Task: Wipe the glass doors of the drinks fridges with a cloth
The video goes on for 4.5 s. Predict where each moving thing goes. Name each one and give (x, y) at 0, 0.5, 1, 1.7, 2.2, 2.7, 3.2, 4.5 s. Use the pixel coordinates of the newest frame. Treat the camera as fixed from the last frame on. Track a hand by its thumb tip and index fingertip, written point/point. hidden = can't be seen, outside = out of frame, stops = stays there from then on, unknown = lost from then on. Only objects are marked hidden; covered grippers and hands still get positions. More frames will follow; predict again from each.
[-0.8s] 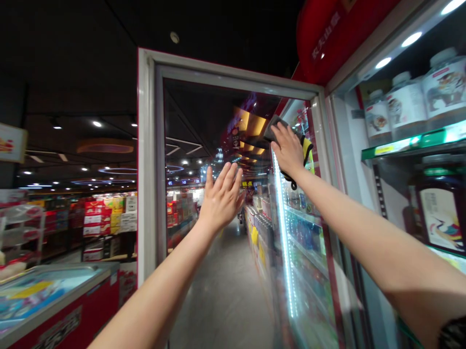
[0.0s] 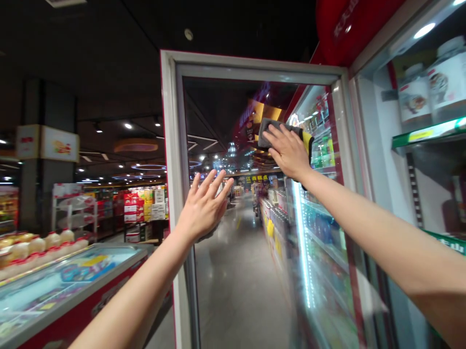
grey and yellow cleaning cloth: (284, 142) (269, 149) (233, 141) (213, 169) (185, 133) (207, 179) (238, 156) (320, 151)
left hand: (226, 201)/(235, 181) (206, 220)/(220, 202) (209, 222)/(215, 204) (209, 225)/(215, 207) (209, 231)/(215, 213) (205, 248)/(213, 231) (216, 234)/(215, 212) (247, 202)/(244, 181)
right hand: (269, 148)/(262, 131) (254, 159)/(244, 144) (220, 152)/(212, 139) (204, 177)/(190, 170) (172, 145)/(161, 137) (203, 189)/(184, 184) (223, 170)/(214, 156) (301, 154)/(300, 137)

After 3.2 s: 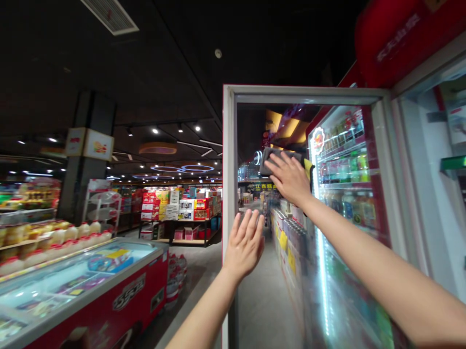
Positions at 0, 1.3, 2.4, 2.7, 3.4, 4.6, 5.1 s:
grey and yellow cleaning cloth: (284, 166) (363, 165) (395, 190) (401, 163) (394, 183) (387, 202) (381, 206)
left hand: (261, 237)/(264, 216) (288, 209)/(290, 189) (292, 208)/(291, 186) (293, 208)/(292, 187) (296, 211)/(299, 188) (310, 218)/(317, 189) (301, 213)/(306, 189)
right hand: (269, 178)/(261, 164) (342, 166)/(341, 150) (382, 192)/(366, 176) (385, 168)/(373, 153) (377, 182)/(369, 167) (370, 202)/(362, 185) (359, 209)/(351, 193)

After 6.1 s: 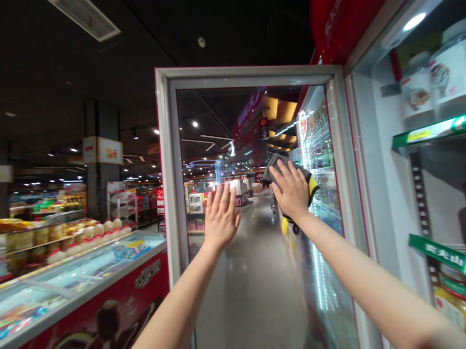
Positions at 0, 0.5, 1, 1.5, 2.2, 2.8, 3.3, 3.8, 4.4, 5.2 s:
grey and yellow cleaning cloth: (291, 180) (271, 178) (250, 180) (257, 179) (221, 187) (217, 212) (201, 221) (172, 205) (174, 195) (206, 212)
right hand: (271, 188)/(266, 171) (260, 186)/(254, 169) (259, 177)/(252, 159) (294, 191)/(290, 172) (290, 193)/(289, 173) (289, 194)/(288, 174) (289, 197)/(289, 175) (290, 193)/(289, 175) stops

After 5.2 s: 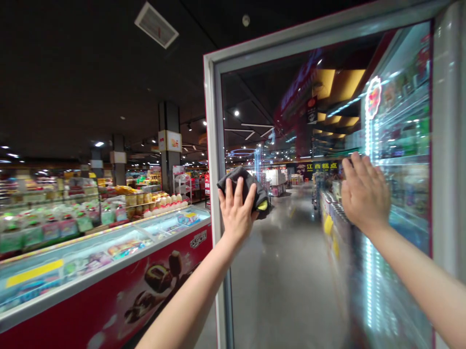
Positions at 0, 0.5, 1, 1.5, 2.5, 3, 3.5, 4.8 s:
grey and yellow cleaning cloth: (243, 192) (245, 181) (266, 157) (297, 155) (400, 214) (408, 236) (359, 197) (254, 208)
left hand: (257, 207)/(257, 183) (262, 198)/(257, 172) (287, 181)/(284, 152) (315, 186)/(323, 156) (416, 234)/(447, 216) (426, 257)/(455, 246) (367, 225)/(397, 203) (268, 234)/(271, 209)
right hand: (340, 182)/(343, 158) (341, 182)/(344, 156) (343, 180)/(343, 154) (374, 169)/(355, 149) (417, 133)/(386, 146) (411, 137)/(397, 156) (416, 150)/(404, 143) (312, 177)/(299, 158)

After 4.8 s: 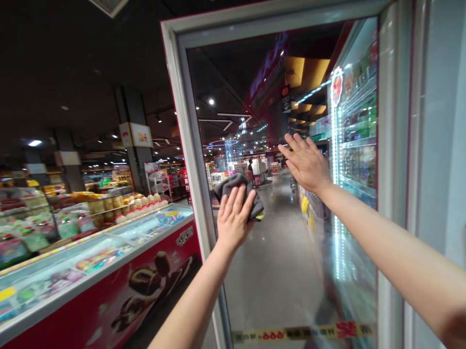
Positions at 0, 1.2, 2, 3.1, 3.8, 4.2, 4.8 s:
grey and yellow cleaning cloth: (238, 197) (212, 220) (239, 232) (265, 209) (316, 196) (316, 192) (366, 212)
left hand: (253, 218)/(254, 196) (217, 232)/(226, 216) (243, 242)/(255, 225) (274, 223)/(282, 205) (324, 213)/(335, 193) (327, 211)/(333, 188) (377, 223)/(392, 204)
right hand: (287, 162)/(276, 146) (282, 167)/(274, 148) (283, 165)/(274, 146) (315, 157)/(301, 146) (322, 154)/(306, 149) (358, 156)/(339, 152) (353, 155)/(336, 150)

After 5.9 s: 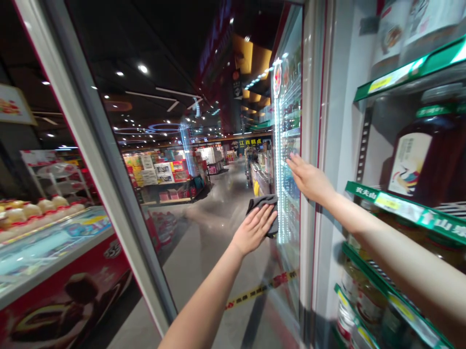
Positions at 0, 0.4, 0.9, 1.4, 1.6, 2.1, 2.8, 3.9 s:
grey and yellow cleaning cloth: (262, 215) (281, 204) (251, 198) (221, 207) (226, 230) (209, 225) (181, 237) (156, 251)
left hand: (267, 230)/(277, 215) (287, 214)/(299, 201) (257, 215)/(266, 198) (237, 224)/(237, 204) (235, 238)/(237, 220) (219, 239)/(222, 221) (186, 247)/(196, 230) (161, 261)/(173, 242)
right hand: (291, 172)/(280, 158) (288, 174)/(283, 163) (279, 178)/(274, 161) (269, 186)/(271, 166) (268, 186)/(271, 167) (269, 188)/(272, 167) (268, 189)/(272, 169) (271, 193)/(272, 169)

